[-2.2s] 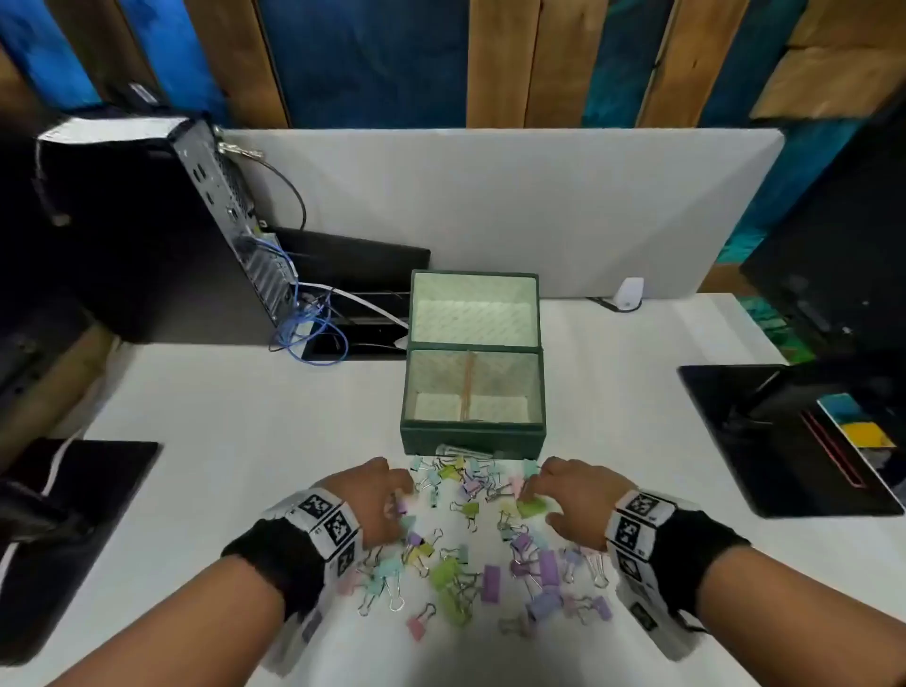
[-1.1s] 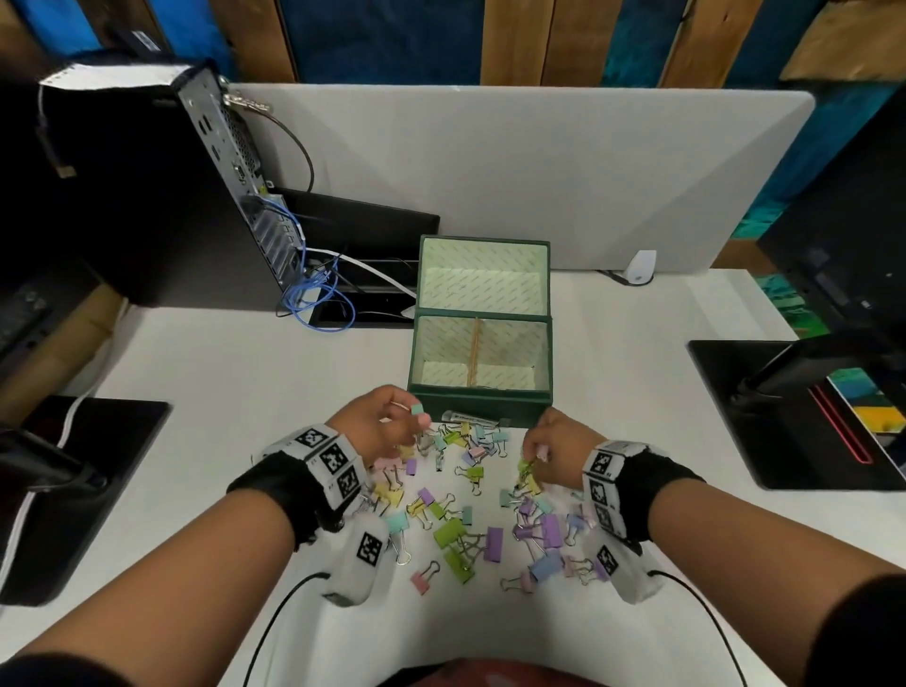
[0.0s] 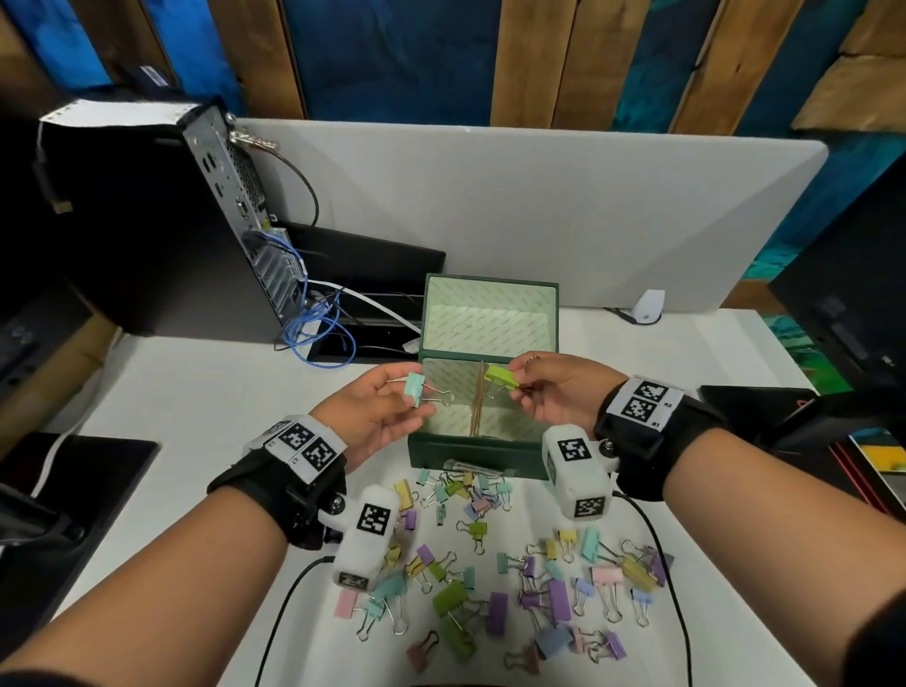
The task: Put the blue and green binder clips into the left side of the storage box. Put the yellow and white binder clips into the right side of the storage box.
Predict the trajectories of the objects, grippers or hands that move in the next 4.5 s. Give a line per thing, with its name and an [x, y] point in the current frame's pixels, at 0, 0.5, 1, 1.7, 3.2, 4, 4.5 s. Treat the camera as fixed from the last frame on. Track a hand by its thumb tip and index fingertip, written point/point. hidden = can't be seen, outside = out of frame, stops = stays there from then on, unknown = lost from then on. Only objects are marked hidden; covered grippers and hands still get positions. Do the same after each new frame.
light blue binder clip: [413, 385] [450, 421] stops
green binder clip: [500, 375] [430, 414] stops
small yellow-green binder clips: hidden hidden hidden hidden [438, 486] [510, 421] [510, 421]
small whitish binder clips: hidden hidden hidden hidden [534, 464] [529, 424] [529, 424]
left hand: [411, 403]/[425, 378] [415, 399]/[425, 370] [397, 526]/[415, 479] [456, 528]/[469, 488] [450, 508]/[460, 499] [514, 394]/[525, 381] [423, 511]/[431, 484]
right hand: [510, 379]/[511, 370] [497, 408]/[469, 376] [520, 511]/[482, 496] [498, 534]/[474, 499] [528, 484]/[513, 470] [565, 423]/[542, 413] [558, 513]/[510, 483]

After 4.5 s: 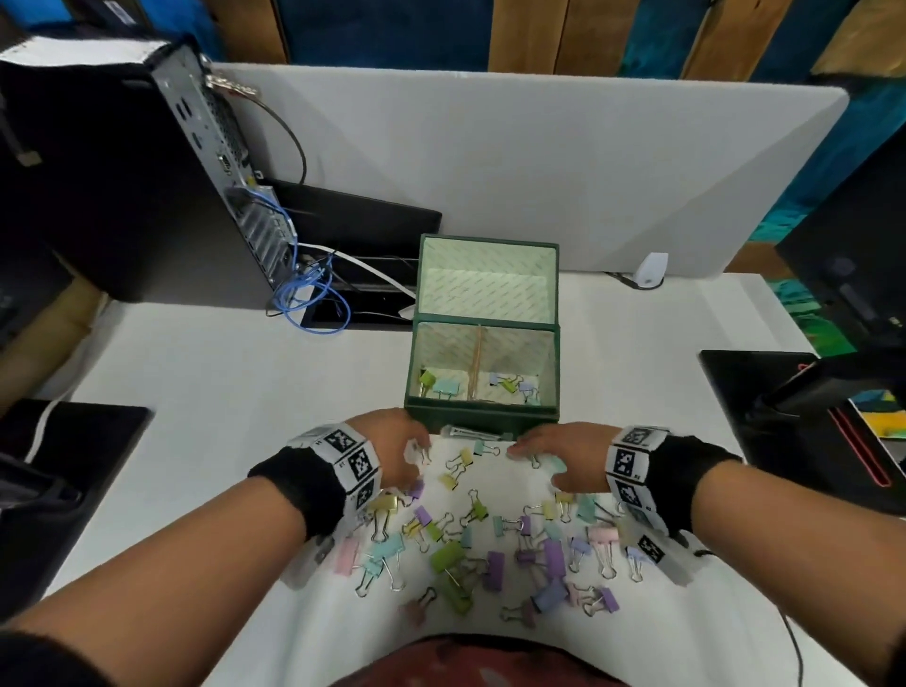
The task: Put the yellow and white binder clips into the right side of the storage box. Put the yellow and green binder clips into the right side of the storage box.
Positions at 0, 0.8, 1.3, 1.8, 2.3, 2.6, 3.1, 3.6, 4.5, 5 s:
small mint green binder clip: hidden hidden hidden [527, 487] [529, 475] [516, 376] hidden hidden hidden hidden
small yellow binder clip: hidden hidden hidden hidden hidden hidden [438, 468] [509, 397] hidden hidden
left hand: [420, 474]/[427, 448] [453, 492]/[469, 458] [449, 505]/[480, 469] [442, 502]/[450, 490] [437, 504]/[454, 472] [437, 504]/[444, 484] [444, 500]/[450, 485] [503, 385]/[504, 363] [448, 518]/[465, 487] [445, 511]/[457, 486]
right hand: [554, 475]/[507, 446] [523, 482]/[493, 460] [508, 499]/[479, 488] [533, 503]/[515, 484] [535, 480]/[515, 473] [519, 388]/[504, 370] [546, 392]/[533, 384] [542, 477]/[520, 474] [514, 534]/[483, 499] [521, 518]/[496, 495]

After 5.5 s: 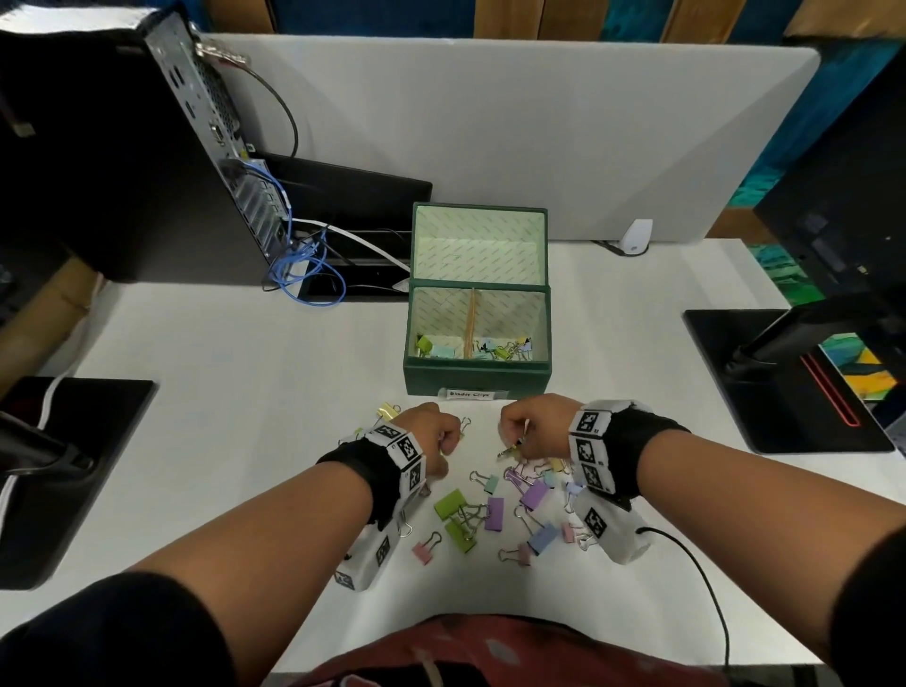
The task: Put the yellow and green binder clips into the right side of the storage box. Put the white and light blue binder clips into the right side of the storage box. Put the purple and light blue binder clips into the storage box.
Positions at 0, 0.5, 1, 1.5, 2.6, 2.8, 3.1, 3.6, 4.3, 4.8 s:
small green and blue binder clips: [515, 450] [506, 328] hidden hidden hidden hidden hidden hidden hidden hidden
small lilac and yellow binder clips: [462, 428] [432, 414] [503, 322] hidden hidden hidden hidden hidden hidden hidden
small yellow and mint binder clips: hidden hidden hidden [564, 460] [554, 468] [549, 462] [550, 454] [553, 415] hidden hidden
small white binder clip: hidden hidden hidden hidden hidden [441, 455] [446, 458] [442, 453] [475, 324] [489, 348]
left hand: [439, 466]/[448, 452] [446, 433]/[450, 426] [509, 295]/[515, 298] [450, 420]/[468, 403] [428, 477]/[463, 443] [433, 464]/[456, 444] [437, 465]/[449, 452] [434, 451]/[442, 450] [487, 332]/[485, 327] [508, 356]/[510, 340]
right hand: [520, 453]/[514, 445] [524, 327]/[518, 317] [572, 391]/[549, 391] [561, 479]/[530, 451] [561, 486]/[531, 459] [558, 472]/[532, 458] [552, 471]/[537, 451] [542, 425]/[538, 422] [571, 382]/[549, 377] [573, 468]/[546, 444]

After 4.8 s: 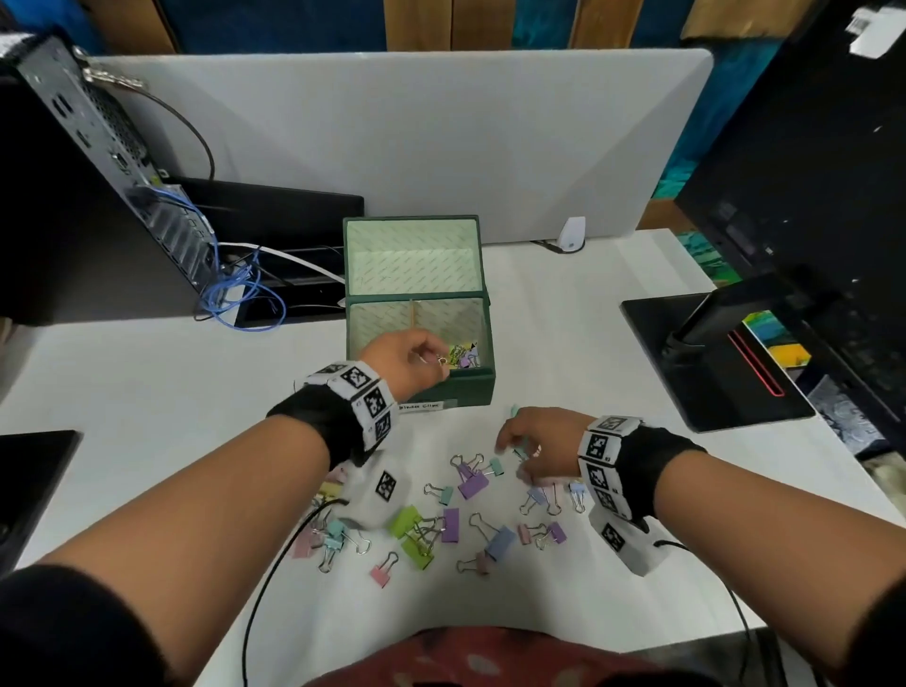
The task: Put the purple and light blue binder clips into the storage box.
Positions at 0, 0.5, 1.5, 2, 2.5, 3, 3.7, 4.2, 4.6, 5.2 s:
small light blue binder clip: [495, 466] [495, 466] [490, 381] hidden hidden hidden hidden hidden hidden hidden
small light blue binder clip: [446, 494] [446, 491] [435, 403] [429, 357] hidden hidden hidden hidden hidden hidden
large purple binder clip: [473, 484] [473, 484] [473, 484] [473, 484] [473, 484] [473, 484] [459, 483] [451, 482] [401, 378] [372, 336]
large light blue binder clip: [507, 456] [507, 456] [507, 456] [507, 456] [507, 456] [507, 456] [507, 456] [507, 456] [490, 477] [496, 454]
left hand: [448, 365]/[450, 349] [446, 501]/[458, 479] [433, 489]/[442, 476] [432, 359]/[435, 353] [457, 383]/[460, 361] [458, 502]/[483, 472] [446, 507]/[467, 484] [453, 490]/[470, 473] [420, 392]/[428, 374] [365, 347]/[383, 325]
right hand: [523, 469]/[497, 448] [512, 475]/[487, 447] [500, 384]/[490, 377] [507, 355]/[481, 350] [536, 449]/[516, 419] [523, 457]/[506, 426] [531, 464]/[518, 441] [540, 438]/[528, 440] [504, 472]/[494, 453] [512, 467]/[486, 440]

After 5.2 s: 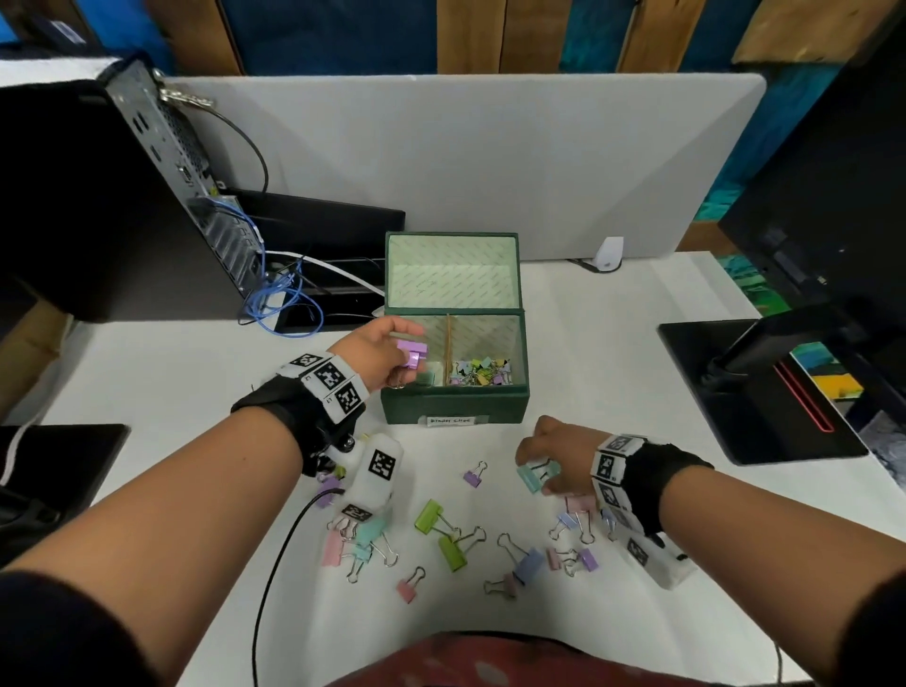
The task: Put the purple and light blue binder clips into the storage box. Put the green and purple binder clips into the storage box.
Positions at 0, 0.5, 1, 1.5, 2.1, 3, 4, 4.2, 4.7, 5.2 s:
large purple binder clip: [412, 350] [424, 353] [414, 382] [414, 382] [414, 382] hidden hidden hidden hidden hidden
large light blue binder clip: [532, 476] [527, 434] [416, 350] [417, 365] [417, 365] hidden hidden hidden hidden hidden
large green binder clip: [428, 516] [428, 516] [428, 516] [429, 517] [380, 431] [418, 373] hidden hidden hidden hidden
small purple binder clip: [471, 479] [471, 479] [471, 479] [471, 479] [471, 479] [471, 479] [479, 463] [484, 463] [461, 410] [494, 355]
purple binder clip: [327, 490] [327, 490] hidden hidden hidden hidden [328, 488] [324, 493] [322, 469] [372, 372]
left hand: [402, 359]/[422, 339] [420, 339]/[431, 318] [405, 513]/[426, 477] [425, 536]/[453, 500] [389, 447]/[396, 414] [410, 336]/[398, 345] [332, 504]/[352, 466] [340, 512]/[346, 476] [329, 470]/[328, 468] [370, 353]/[374, 351]
right hand: [542, 488]/[516, 459] [530, 453]/[524, 425] [421, 360]/[424, 332] [475, 444]/[466, 437] [467, 556]/[426, 530] [466, 369]/[453, 363] [480, 470]/[469, 462] [482, 474]/[476, 465] [454, 422]/[454, 409] [489, 375]/[485, 347]

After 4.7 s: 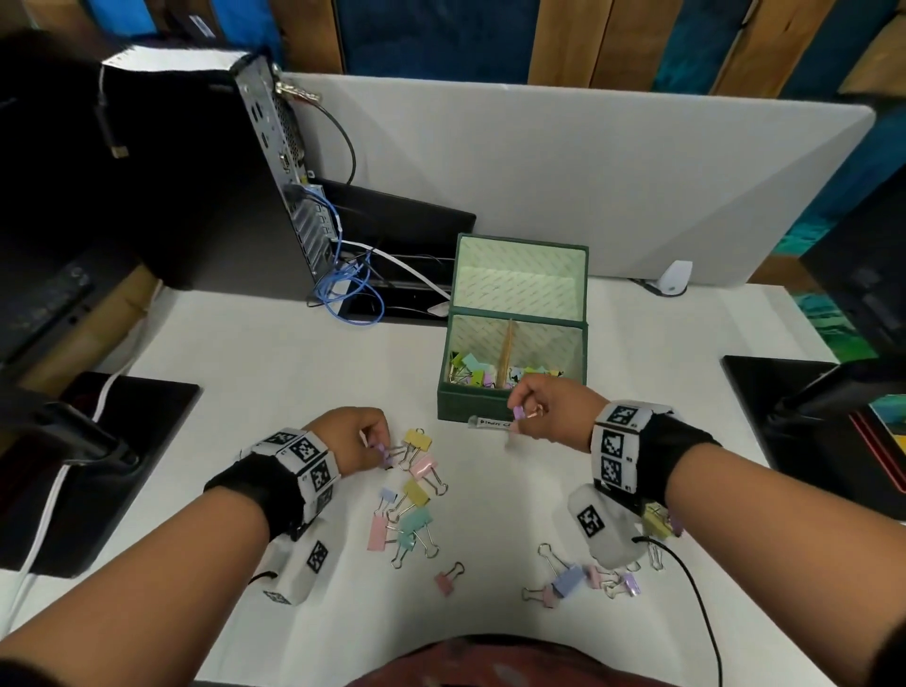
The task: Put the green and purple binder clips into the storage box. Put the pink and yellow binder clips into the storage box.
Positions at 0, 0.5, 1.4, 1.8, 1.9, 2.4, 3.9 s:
small purple binder clip: [520, 414] [555, 364] hidden hidden hidden hidden hidden
purple binder clip: [382, 452] [444, 366] hidden hidden hidden hidden hidden
pink binder clip: [422, 466] [422, 466] [422, 466] [446, 421] [453, 409] [487, 346] hidden
large pink binder clip: [378, 531] [378, 531] [378, 531] [382, 524] [383, 522] [364, 448] [474, 347]
yellow binder clip: [418, 439] [418, 439] [418, 439] [418, 439] [418, 439] [418, 439] [510, 436]
large light blue binder clip: [415, 520] [415, 520] [415, 520] [415, 520] [415, 520] [387, 467] [448, 484]
left hand: [382, 455]/[383, 452] [436, 347]/[441, 346] [395, 522]/[397, 490] [381, 547]/[392, 503] [377, 541]/[392, 504] [360, 473]/[381, 444] [475, 365]/[488, 327]
right hand: [509, 425]/[510, 412] [547, 383]/[545, 356] [464, 464]/[434, 456] [450, 490]/[434, 473] [467, 488]/[455, 480] [481, 351]/[485, 339] [501, 447]/[489, 436]

